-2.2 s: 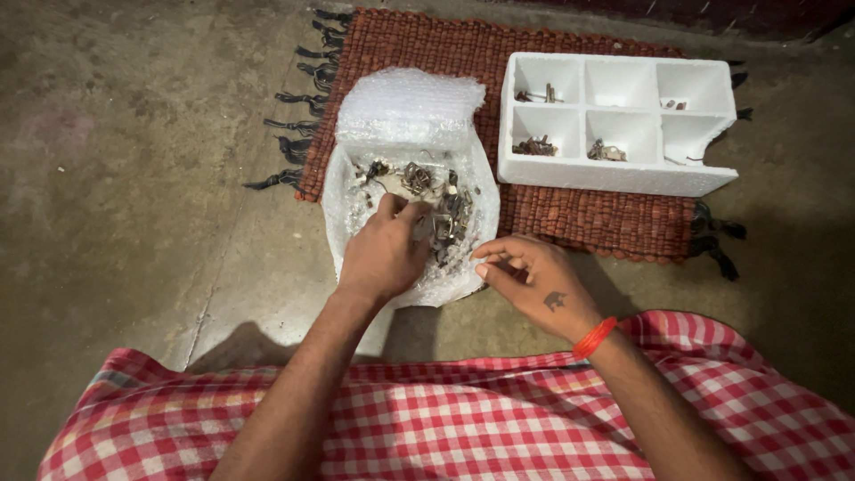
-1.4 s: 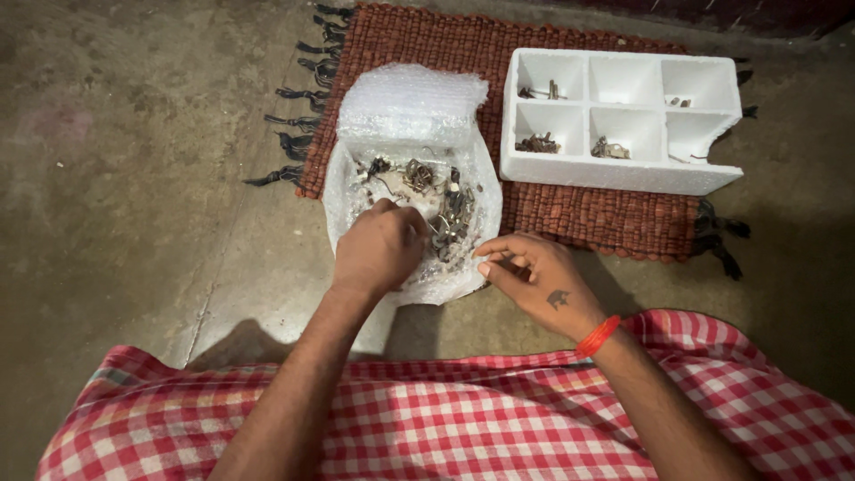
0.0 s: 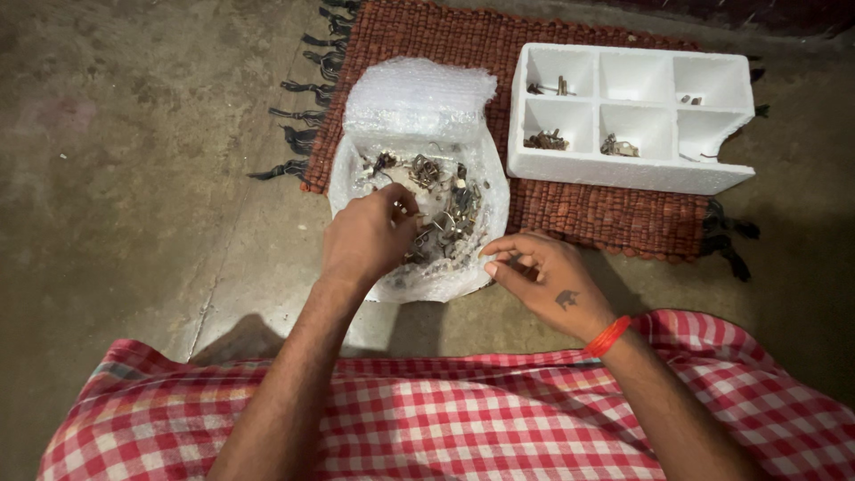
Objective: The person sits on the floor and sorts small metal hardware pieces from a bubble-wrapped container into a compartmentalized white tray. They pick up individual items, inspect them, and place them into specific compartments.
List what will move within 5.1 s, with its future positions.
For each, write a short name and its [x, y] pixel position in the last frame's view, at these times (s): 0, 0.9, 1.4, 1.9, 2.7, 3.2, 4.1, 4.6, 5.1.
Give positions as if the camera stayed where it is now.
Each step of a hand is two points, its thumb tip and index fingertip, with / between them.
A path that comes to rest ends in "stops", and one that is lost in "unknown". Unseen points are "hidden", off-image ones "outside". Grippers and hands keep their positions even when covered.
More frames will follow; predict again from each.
left hand: [414, 224]/[409, 214] [398, 231]/[403, 204] [409, 232]/[408, 215] [409, 231]/[407, 212] [417, 236]/[404, 212] [426, 230]/[412, 211] [380, 223]/[359, 150] [370, 225]/[349, 160] [369, 227]/[350, 154]

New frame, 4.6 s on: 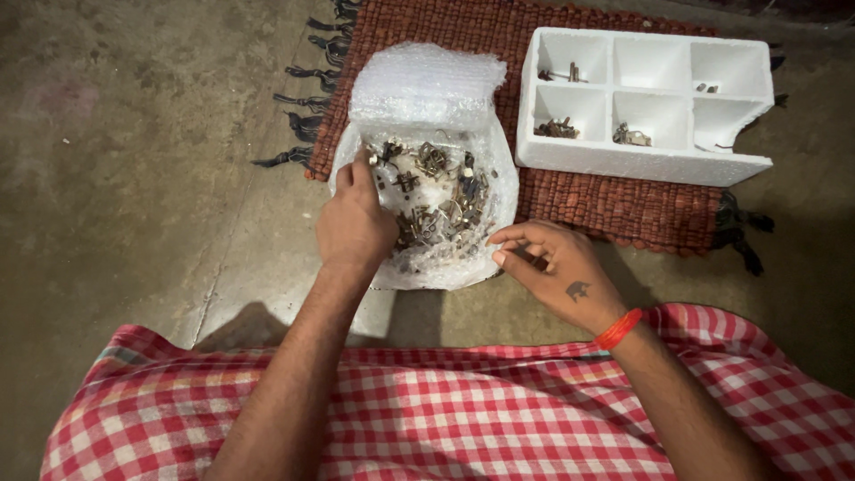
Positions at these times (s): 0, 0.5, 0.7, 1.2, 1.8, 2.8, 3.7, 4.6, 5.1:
left hand: [378, 213]/[357, 147] [376, 215]/[358, 141] [391, 205]/[357, 131] [392, 207]/[347, 127] [378, 184]/[367, 156] [360, 198]/[355, 181] [461, 176]/[461, 168] [530, 222]/[531, 172] [524, 224]/[521, 173]
right hand: [496, 258]/[492, 244] [496, 258]/[492, 245] [496, 259]/[491, 246] [496, 259]/[491, 245] [495, 262]/[490, 249] [495, 261]/[490, 248] [499, 243]/[486, 231] [551, 211]/[536, 210] [552, 212]/[536, 208]

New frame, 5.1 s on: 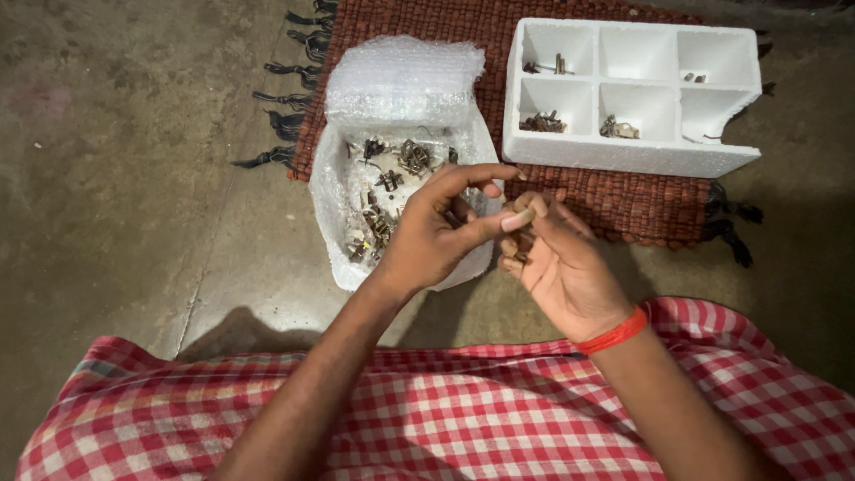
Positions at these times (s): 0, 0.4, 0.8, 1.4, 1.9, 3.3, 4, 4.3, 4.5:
left hand: [513, 225]/[509, 172] [516, 237]/[515, 183] [517, 229]/[514, 186] [516, 222]/[496, 219] [512, 212]/[500, 225] [511, 206]/[516, 242] [510, 209]/[499, 251] [509, 210]/[513, 251] [504, 208]/[505, 250]
right hand: [542, 212]/[525, 207] [547, 207]/[530, 199] [547, 198]/[522, 198] [530, 215]/[518, 210] [536, 212]/[506, 230] [529, 218]/[533, 239] [538, 211]/[546, 216] [531, 210]/[543, 228] [520, 220]/[532, 221]

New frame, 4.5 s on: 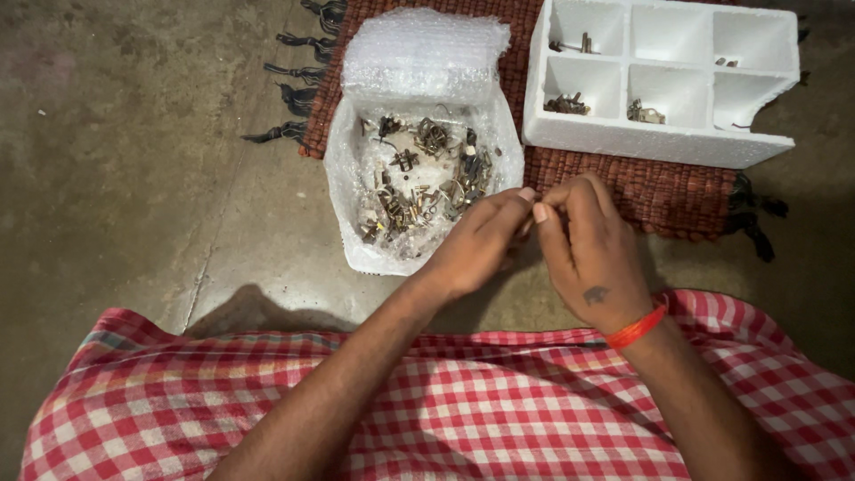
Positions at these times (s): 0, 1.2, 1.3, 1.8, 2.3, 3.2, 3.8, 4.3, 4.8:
small cylindrical metal fitting: hidden hidden hidden [539, 204] [540, 205] [543, 207] [544, 210] [553, 205] [564, 199]
left hand: [522, 194]/[522, 238] [525, 192]/[530, 227] [524, 191]/[533, 224] [527, 191]/[530, 227] [530, 192]/[534, 228] [530, 198]/[544, 224] [529, 200]/[544, 226] [530, 198]/[542, 230] [566, 208]/[549, 176]
right hand: [542, 207]/[553, 208] [543, 202]/[547, 211] [540, 206]/[549, 208] [547, 201]/[548, 214] [549, 203]/[547, 220] [561, 197]/[549, 222] [555, 196]/[552, 228] [553, 195]/[551, 228] [572, 193]/[563, 218]

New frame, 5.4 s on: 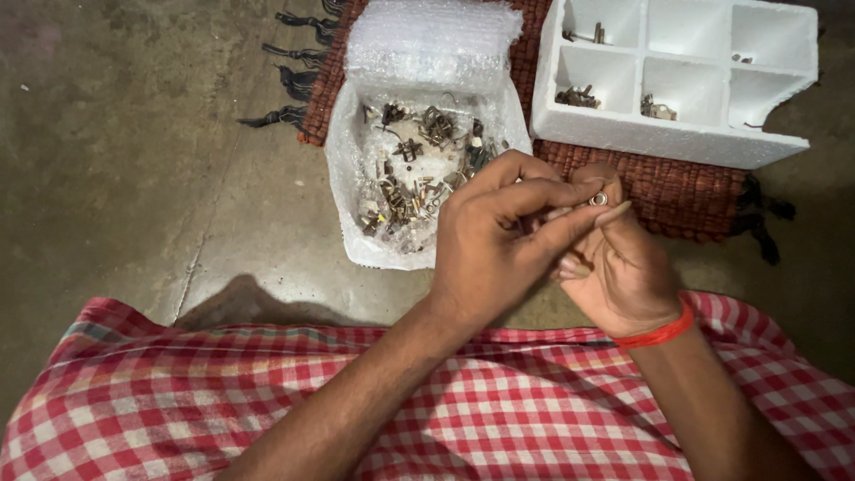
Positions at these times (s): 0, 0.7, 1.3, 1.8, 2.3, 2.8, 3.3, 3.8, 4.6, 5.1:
small cylindrical metal fitting: [598, 199] [603, 201] [626, 165] [613, 199] [687, 177] hidden hidden hidden hidden hidden
left hand: [591, 216]/[580, 197] [591, 221]/[588, 200] [531, 161]/[531, 156] [517, 149]/[522, 158] [516, 149]/[522, 158] [506, 166]/[503, 164] [447, 200]/[443, 186] [527, 142]/[519, 122] [450, 170]/[453, 134] [425, 156]/[421, 135]
right hand: [611, 188]/[581, 190] [611, 185]/[585, 196] [662, 143]/[633, 148] [704, 144]/[593, 150] [751, 142]/[704, 123] outside outside [743, 29]/[730, 12] [554, 230]/[545, 206] [535, 270]/[524, 232]

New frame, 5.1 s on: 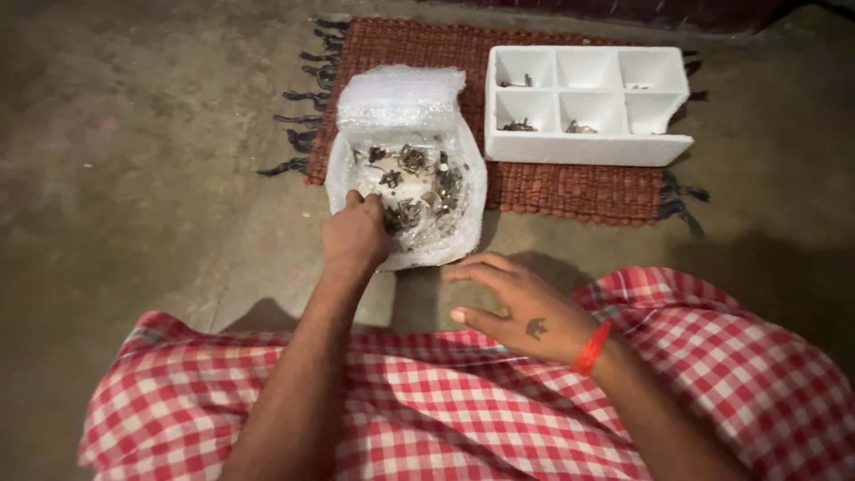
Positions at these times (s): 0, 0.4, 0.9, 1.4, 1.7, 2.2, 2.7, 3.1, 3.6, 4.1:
left hand: [378, 226]/[372, 208] [365, 251]/[362, 222] [335, 274]/[341, 251] [322, 281]/[320, 285] [335, 293]/[327, 281] [343, 292]/[315, 247] [342, 285]/[321, 258] [330, 259]/[319, 260] [325, 269]/[320, 249] [327, 261]/[322, 256]
right hand: [457, 317]/[450, 283] [456, 310]/[450, 283] [437, 350]/[432, 320] [430, 368]/[424, 329] [428, 368]/[422, 330] [427, 371]/[425, 333] stops

